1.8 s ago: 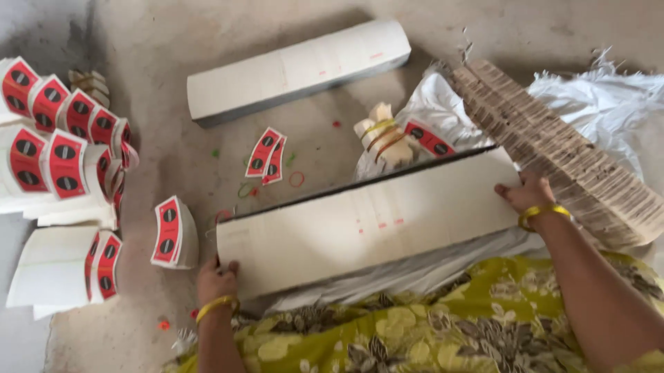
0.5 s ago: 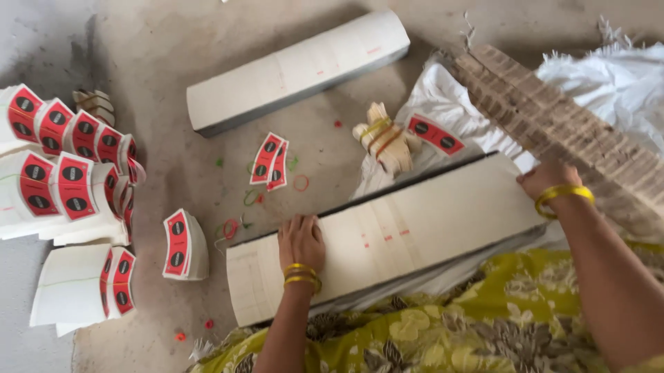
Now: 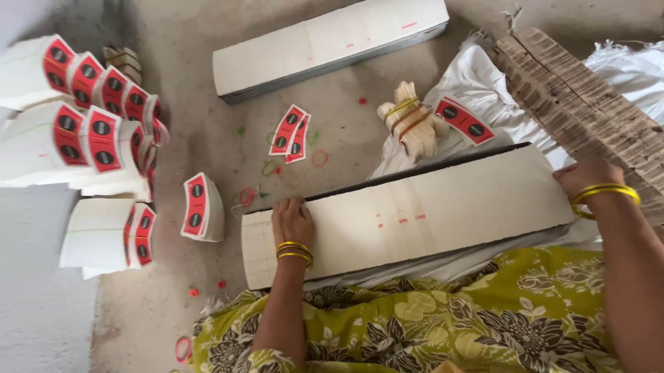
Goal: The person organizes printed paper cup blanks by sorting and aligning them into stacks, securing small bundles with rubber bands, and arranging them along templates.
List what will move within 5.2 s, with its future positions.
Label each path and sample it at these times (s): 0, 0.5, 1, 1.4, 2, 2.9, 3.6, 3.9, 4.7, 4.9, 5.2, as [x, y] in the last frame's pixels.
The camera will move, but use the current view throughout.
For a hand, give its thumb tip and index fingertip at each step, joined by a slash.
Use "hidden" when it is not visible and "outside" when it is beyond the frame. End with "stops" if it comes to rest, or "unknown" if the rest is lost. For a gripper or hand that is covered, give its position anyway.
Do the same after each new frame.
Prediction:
long metal tray packed with cup blanks: [405, 218] [405, 223] [395, 226] stops
thin bunch of red printed cup blanks: hidden hidden hidden hidden hidden [476, 122] outside outside outside outside outside
left hand: [301, 210]/[302, 204] [299, 210]/[303, 208] [258, 245]/[250, 242] [258, 249]/[257, 245] [471, 132]/[489, 124] [478, 121]/[482, 120] outside outside outside outside [609, 154]/[617, 117]
right hand: [555, 177]/[561, 182] [556, 182]/[559, 186] [564, 185]/[558, 183] [569, 197]/[554, 187] [554, 204]/[555, 189] [552, 196]/[562, 187] outside outside outside outside outside

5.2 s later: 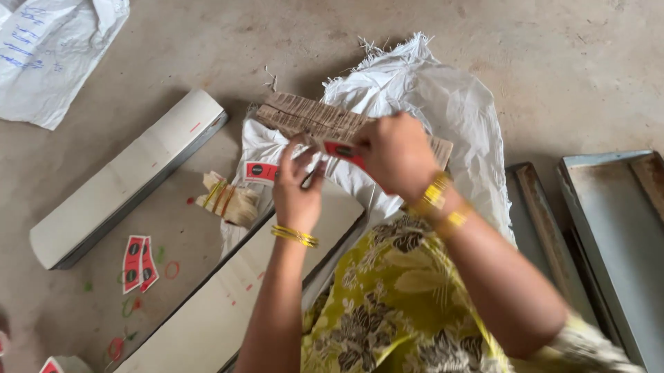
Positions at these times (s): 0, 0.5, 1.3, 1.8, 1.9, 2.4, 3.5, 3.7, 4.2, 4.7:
thin bunch of red printed cup blanks: [355, 157] [352, 184] [350, 188] [351, 186] [350, 187] [345, 185] [349, 187] [348, 188] hidden hidden
left hand: [321, 171]/[307, 149] [337, 180]/[297, 153] [337, 176]/[293, 151] [336, 176]/[293, 150] [336, 176]/[293, 150] [335, 178]/[294, 154] [334, 177]/[294, 153] [334, 178]/[294, 154] [334, 185]/[309, 164] [282, 167]/[290, 161]
right hand: [358, 147]/[358, 146] [349, 168]/[351, 167] [343, 181]/[345, 178] [362, 194]/[363, 189] [365, 194]/[364, 192] [347, 178]/[350, 178] [360, 192]/[360, 190] [362, 193]/[364, 192] [386, 222]/[392, 215] [327, 212]/[346, 208]

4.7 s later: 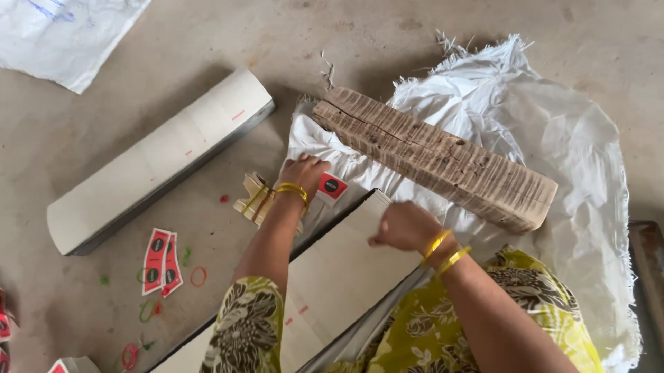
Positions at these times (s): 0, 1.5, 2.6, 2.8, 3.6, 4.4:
thin bunch of red printed cup blanks: [320, 181] [487, 323] [396, 229] [404, 203] [393, 208] outside
left hand: [313, 176]/[322, 168] [446, 317]/[459, 304] [318, 188]/[320, 175] [310, 188]/[319, 181] [341, 201]/[353, 203] outside
right hand: [370, 242]/[391, 238] [540, 347]/[543, 273] [371, 206]/[365, 204] [386, 183]/[380, 188] [382, 165]/[356, 189] outside

